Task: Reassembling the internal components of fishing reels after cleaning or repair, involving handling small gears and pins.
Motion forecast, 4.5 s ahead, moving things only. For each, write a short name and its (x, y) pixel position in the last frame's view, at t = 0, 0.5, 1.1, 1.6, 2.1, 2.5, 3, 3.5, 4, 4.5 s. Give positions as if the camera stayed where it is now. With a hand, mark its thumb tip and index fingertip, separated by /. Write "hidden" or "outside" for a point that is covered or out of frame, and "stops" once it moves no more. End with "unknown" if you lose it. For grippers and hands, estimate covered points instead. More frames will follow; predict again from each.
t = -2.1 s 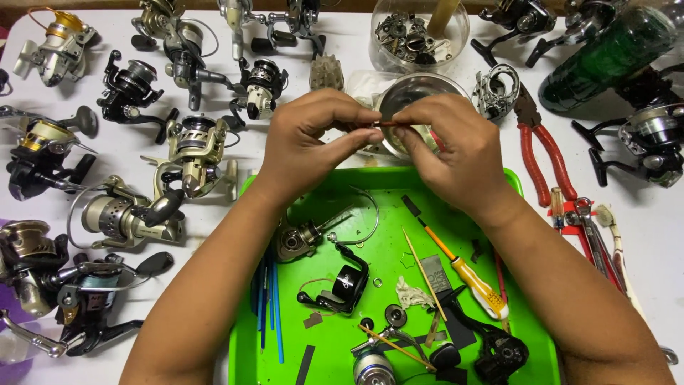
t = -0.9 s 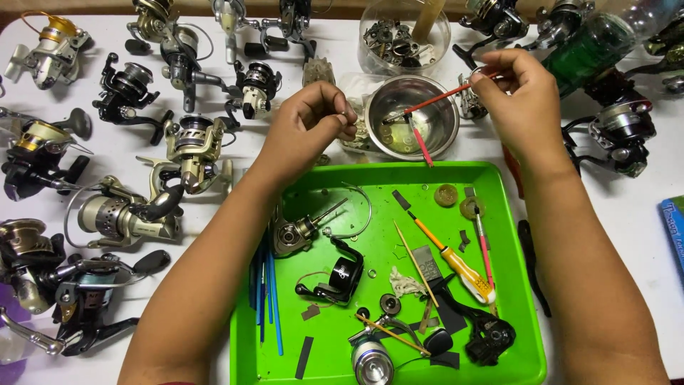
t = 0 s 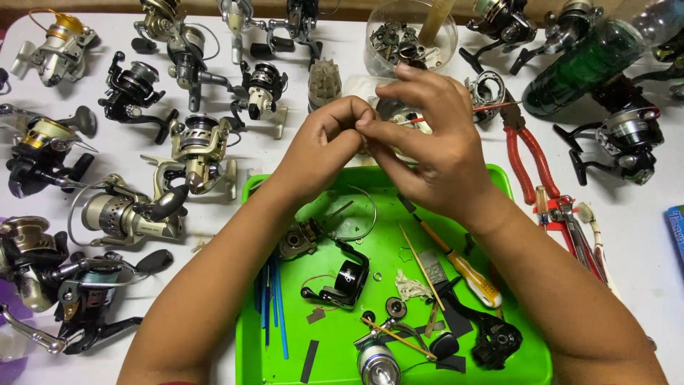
tiny metal bearing: hidden hidden (389, 121) (392, 120) (389, 121) (383, 129) (384, 130) stops
left hand: (358, 138)/(365, 134) (373, 142)/(379, 136) (383, 123)/(389, 127) (381, 122)/(392, 123) (384, 125)/(390, 127) (382, 134)/(388, 140) (380, 132)/(386, 140) (380, 132)/(389, 143) (380, 130)/(386, 142) (382, 136)/(389, 140)
right hand: (368, 138)/(363, 126) (378, 134)/(378, 128) (388, 115)/(400, 122) (393, 121)/(402, 117) (390, 123)/(396, 119) (382, 137)/(387, 129) (380, 133)/(391, 131) (383, 134)/(384, 129) (380, 133)/(389, 130) (386, 134)/(394, 128)

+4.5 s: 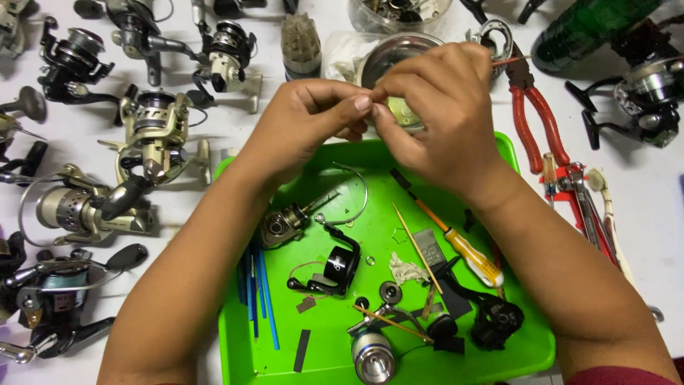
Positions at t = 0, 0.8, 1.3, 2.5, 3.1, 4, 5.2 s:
pink-handled cleaning brush: (424, 115) (424, 115) (424, 115) (424, 115) (424, 115) (424, 115) (424, 90)
tiny metal bearing: (372, 103) hidden hidden (333, 143) hidden hidden (360, 55)
left hand: (367, 105)/(376, 110) (361, 146)/(359, 144) (362, 173)/(376, 161) (329, 142)/(330, 133) (328, 152)/(349, 137) (338, 131)/(329, 123) (357, 61)/(359, 45)
right hand: (372, 102)/(381, 94) (409, 220)/(387, 200) (473, 270)/(459, 232) unknown

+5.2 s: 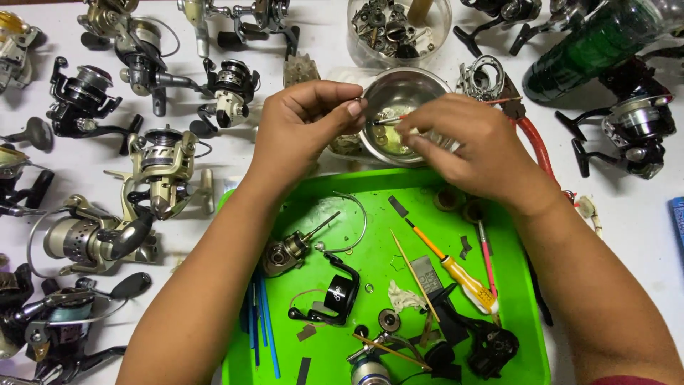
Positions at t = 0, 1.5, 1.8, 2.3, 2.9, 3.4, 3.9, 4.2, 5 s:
pink-handled cleaning brush: (422, 133) (406, 122) (402, 124) (392, 119) (399, 122) (398, 124) hidden hidden (386, 110)
tiny metal bearing: (362, 102) (363, 99) (366, 107) (371, 110) (372, 114) (374, 116) hidden hidden hidden
left hand: (360, 107)/(362, 92) (360, 111)/(359, 97) (365, 115)/(364, 101) (369, 118)/(366, 105) (371, 121)/(369, 110) (373, 123)/(374, 112) (376, 117)/(374, 110) (372, 122)/(373, 117) (330, 82)/(329, 78)
right hand: (408, 140)/(400, 133) (375, 113)/(375, 99) (377, 119)/(376, 103) (378, 120)/(375, 110) (375, 121)/(379, 111) (375, 124)/(378, 114) (379, 122)/(378, 115) (378, 121)/(377, 114) (385, 105)/(387, 94)

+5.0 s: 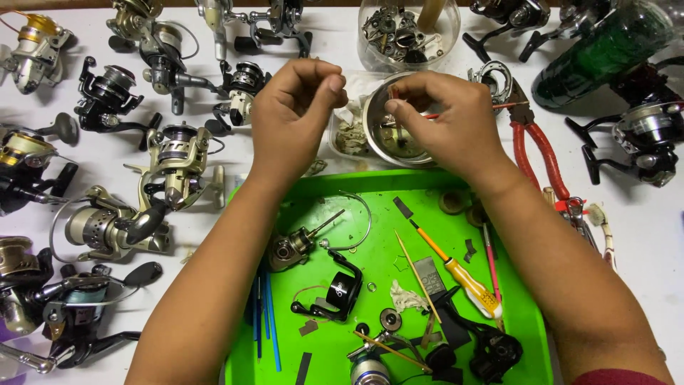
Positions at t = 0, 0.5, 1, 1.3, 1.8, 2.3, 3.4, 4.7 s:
thin red paintbrush: (438, 115) (457, 116) (426, 92) (398, 61) (365, 91) (367, 95) (373, 107) (376, 113)
pink-handled cleaning brush: (392, 110) (374, 116) (370, 113) (365, 112) (367, 110) (368, 113) (377, 118) hidden
left hand: (337, 81)/(337, 77) (345, 87)/(346, 77) (340, 85)/(341, 74) (330, 79)/(333, 65) (345, 90)/(345, 75) (348, 94)/(349, 80) (371, 115)/(367, 96) (379, 125)/(373, 108)
right hand: (391, 105)/(393, 95) (504, 99)/(514, 64) (430, 89)/(428, 75) (393, 75)/(382, 51) (380, 102)/(367, 87) (385, 102)/(370, 91) (378, 110)/(365, 99) (380, 116)/(367, 113)

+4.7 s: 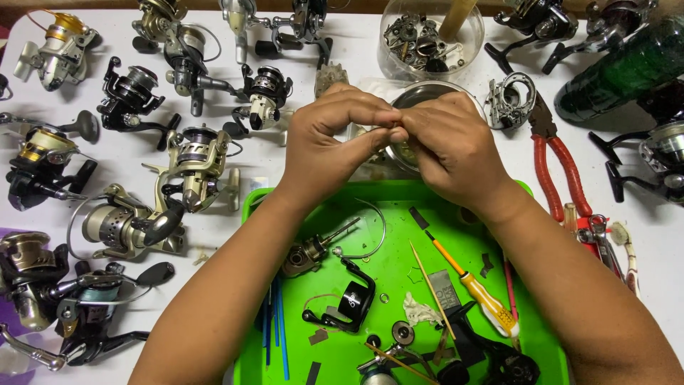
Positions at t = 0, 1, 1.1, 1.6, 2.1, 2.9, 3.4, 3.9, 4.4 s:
thin red paintbrush: (398, 123) hidden hidden (398, 119) (426, 97) (473, 61) (477, 50) (486, 56) (478, 81)
left hand: (403, 136)/(398, 118) (407, 137)/(405, 123) (407, 138)/(406, 125) (419, 151)/(411, 97) (403, 132)/(409, 119) (404, 117)/(403, 105) (407, 126)/(417, 122) (364, 121)/(373, 124) (390, 122)/(397, 126)
right hand: (401, 126)/(389, 123) (406, 125)/(394, 129) (404, 127)/(394, 131) (395, 139)/(397, 150) (404, 123)/(397, 131) (461, 73)/(467, 52) (462, 73)/(467, 54) (478, 69)/(478, 61) (469, 93)/(471, 89)

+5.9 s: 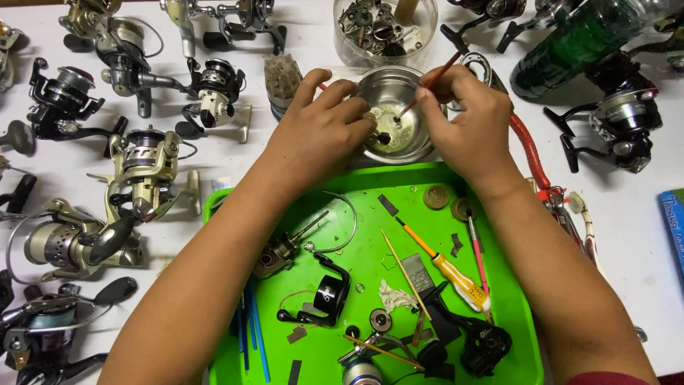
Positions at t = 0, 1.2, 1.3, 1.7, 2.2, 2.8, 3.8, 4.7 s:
thin red paintbrush: (430, 84) (427, 89) (444, 75) (424, 81) (413, 89) (390, 116) stops
pink-handled cleaning brush: (369, 128) (372, 133) (371, 131) (357, 123) (346, 118) stops
left hand: (354, 141)/(359, 129) (355, 144)/(359, 125) (356, 134)/(360, 117) (337, 93)/(364, 77) (292, 155)/(306, 140) (275, 149)/(291, 134) (256, 163)/(282, 142) (238, 217)/(253, 210)
right hand: (426, 87)/(429, 82) (422, 91)/(425, 83) (431, 82)/(436, 73) (420, 83)/(427, 46) (414, 97)/(411, 39) (406, 219)/(365, 198) (350, 214)/(326, 202) (317, 247)/(335, 242)

